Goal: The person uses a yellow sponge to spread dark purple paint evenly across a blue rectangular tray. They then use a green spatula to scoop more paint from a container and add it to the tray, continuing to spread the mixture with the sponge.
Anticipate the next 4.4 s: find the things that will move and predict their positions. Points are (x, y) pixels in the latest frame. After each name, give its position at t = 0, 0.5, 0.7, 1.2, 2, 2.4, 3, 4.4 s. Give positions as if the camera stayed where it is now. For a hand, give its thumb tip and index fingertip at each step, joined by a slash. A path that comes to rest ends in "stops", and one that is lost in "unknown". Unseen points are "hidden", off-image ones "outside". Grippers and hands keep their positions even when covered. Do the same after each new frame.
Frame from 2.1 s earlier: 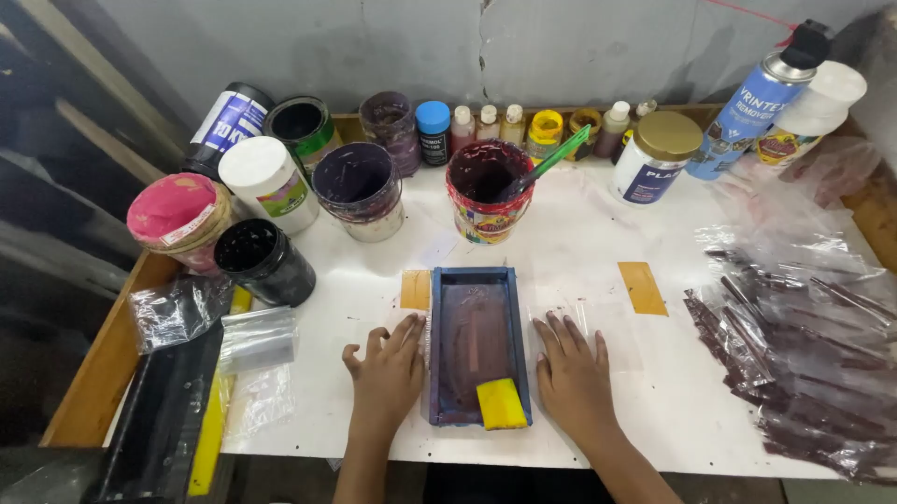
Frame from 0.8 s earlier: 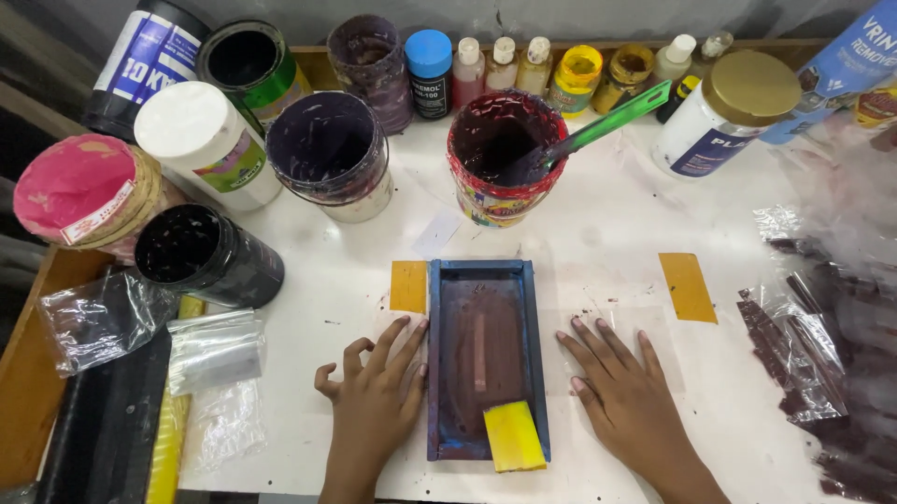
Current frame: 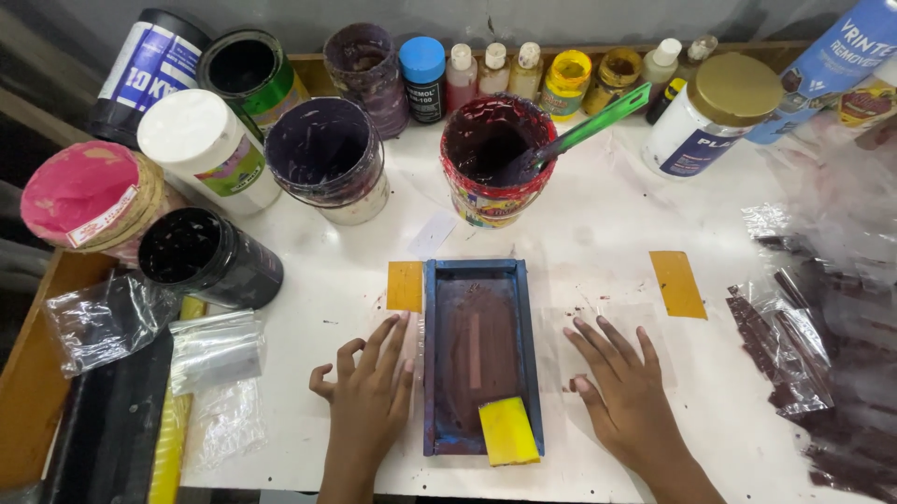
yellow sponge squeegee: (507, 431) (504, 415) (488, 378) (488, 275) (479, 335) (488, 308) (480, 311) (484, 357)
left hand: (407, 368)/(403, 320) (415, 385)/(416, 338) (427, 391)/(427, 340) stops
right hand: (578, 378)/(567, 333) (516, 452)/(506, 424) (507, 392)/(496, 387) (496, 285)/(497, 284) (501, 344)/(483, 333) (505, 326)/(489, 306) (501, 322)/(480, 307) (508, 368)/(491, 354)

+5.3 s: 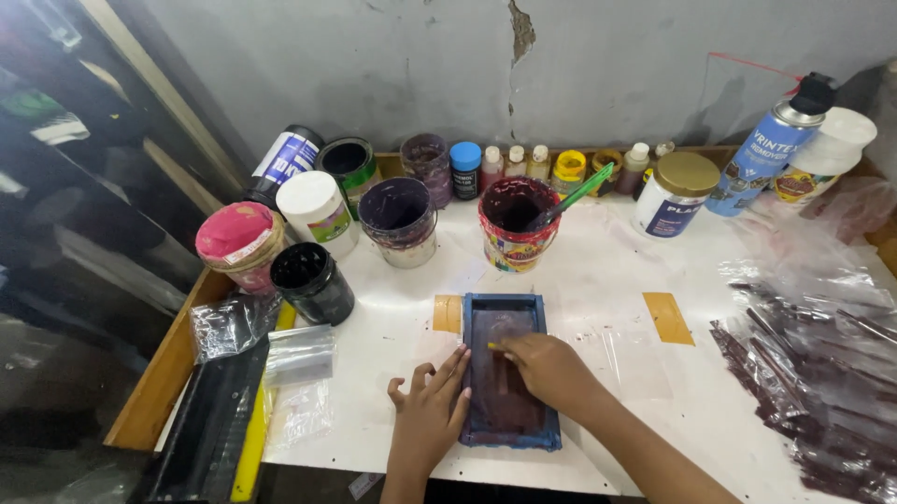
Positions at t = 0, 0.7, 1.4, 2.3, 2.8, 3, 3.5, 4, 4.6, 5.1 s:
yellow sponge squeegee: (495, 346) (504, 332) (500, 357) (502, 332) (505, 340) (505, 374) (487, 379) (497, 314) (506, 389) (503, 395)
right hand: (512, 355)/(492, 342) (521, 341)/(505, 329) (530, 372)/(501, 353) (522, 352)/(506, 335) (522, 361)/(508, 345) (522, 404)/(506, 387) (532, 397)/(493, 382) (519, 329)/(503, 317) (530, 408)/(508, 393) (527, 415)/(505, 394)

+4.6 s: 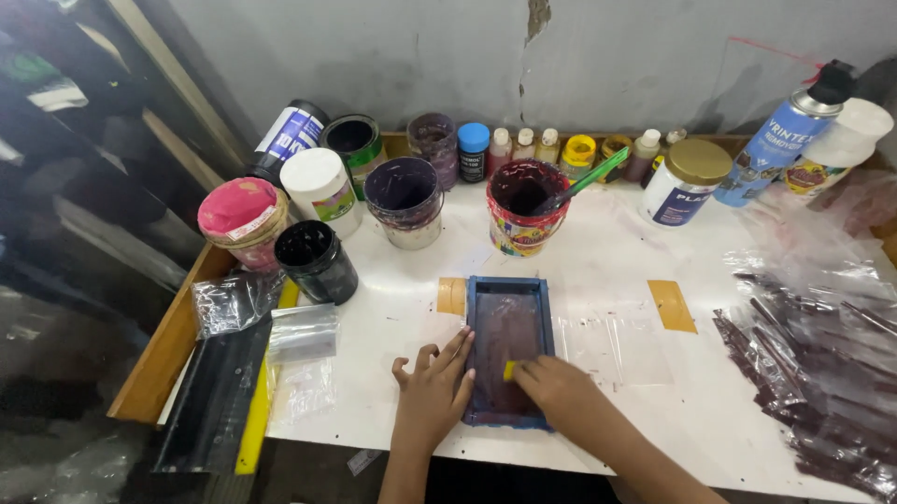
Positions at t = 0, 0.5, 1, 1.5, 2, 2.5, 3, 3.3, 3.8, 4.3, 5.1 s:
yellow sponge squeegee: (510, 371) (507, 377) (511, 294) (524, 327) (511, 372) (510, 373) (511, 360) (516, 355) (510, 347) (510, 349) (508, 388)
right hand: (533, 390)/(512, 376) (531, 397)/(509, 376) (519, 303)/(516, 292) (540, 323)/(535, 308) (530, 384)/(513, 365) (528, 384)/(515, 369) (534, 369)/(515, 357) (526, 387)/(515, 364) (522, 376)/(513, 354) (528, 368)/(511, 348) (522, 400)/(508, 390)

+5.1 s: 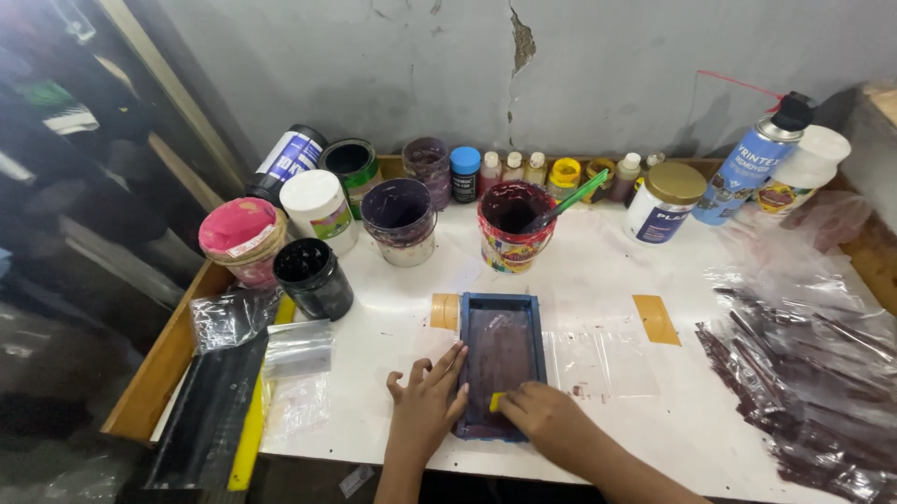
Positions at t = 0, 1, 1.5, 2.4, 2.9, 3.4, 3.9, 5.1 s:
yellow sponge squeegee: (498, 402) (494, 354) (497, 346) (504, 406) (498, 381) (499, 360) (496, 373) (504, 346)
right hand: (512, 414)/(498, 404) (514, 366)/(496, 356) (516, 351)/(498, 341) (524, 416)/(507, 403) (517, 395)/(500, 384) (510, 380)/(500, 361) (514, 383)/(496, 371) (520, 352)/(504, 337)

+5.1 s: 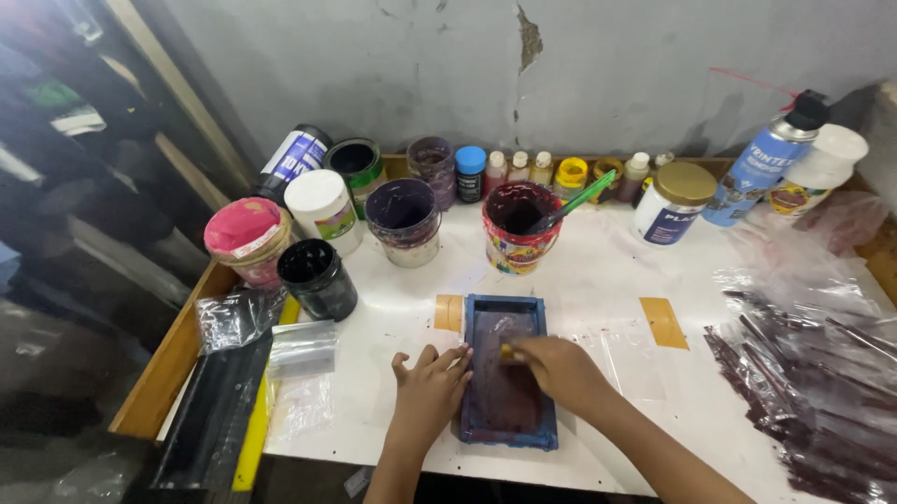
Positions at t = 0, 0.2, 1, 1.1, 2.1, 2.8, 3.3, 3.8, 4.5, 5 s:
yellow sponge squeegee: (507, 351) (502, 344) (513, 426) (556, 438) stops
blue rectangular screen frame tray: (506, 370) (506, 370) (506, 370) (506, 370) (398, 384) (381, 408) (401, 399) (535, 375) stops
strip of clear plastic bags: (600, 358) (600, 358) (600, 358) (600, 358) (567, 363) (545, 367) (478, 343) stops
left hand: (464, 376)/(469, 356) (465, 376)/(469, 356) (474, 378)/(463, 347) (477, 382)/(459, 354) (359, 433)/(348, 422) (345, 461)/(332, 451) (360, 451)/(350, 439) (497, 405)/(487, 388) (508, 410)/(492, 396) (507, 412)/(492, 397)
right hand: (524, 357)/(508, 341) (516, 354)/(504, 342) (513, 459)/(514, 410) (536, 437)/(535, 392) (554, 404)/(548, 367) (458, 422)/(458, 391) (590, 386)/(592, 349) (611, 396)/(607, 369) (582, 412)/(579, 378) (580, 411)/(576, 378)

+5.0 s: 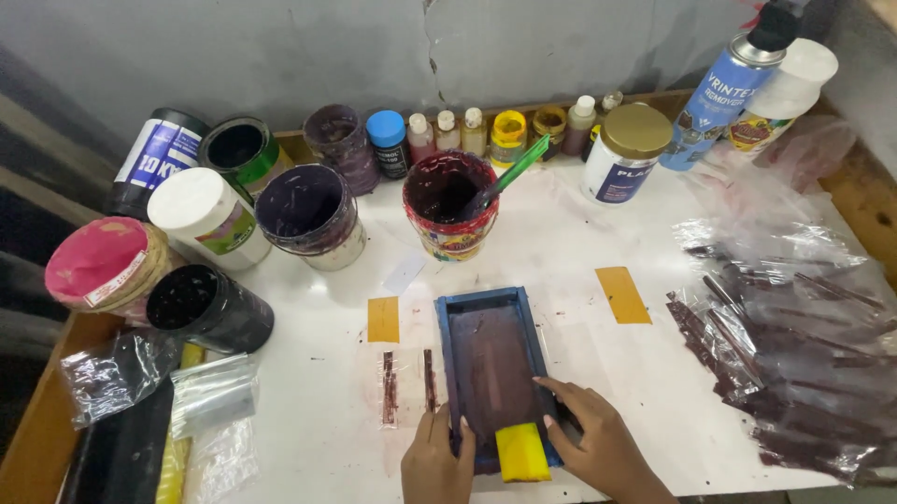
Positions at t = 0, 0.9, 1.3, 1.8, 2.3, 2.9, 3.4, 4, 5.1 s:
yellow sponge squeegee: (521, 452) (521, 452) (521, 452) (515, 349) (487, 310) (506, 334) (510, 393) (501, 391) (488, 359)
left hand: (467, 424)/(450, 407) (462, 398)/(448, 359) (464, 399)/(451, 363) (456, 396)/(450, 361) stops
right hand: (544, 420)/(537, 380) (545, 419)/(541, 377) (554, 439)/(545, 393) (523, 365)/(521, 344) (495, 323)/(489, 312) (518, 337)/(513, 320) (526, 402)/(514, 394) (530, 395)/(507, 388) (522, 361)/(489, 358)

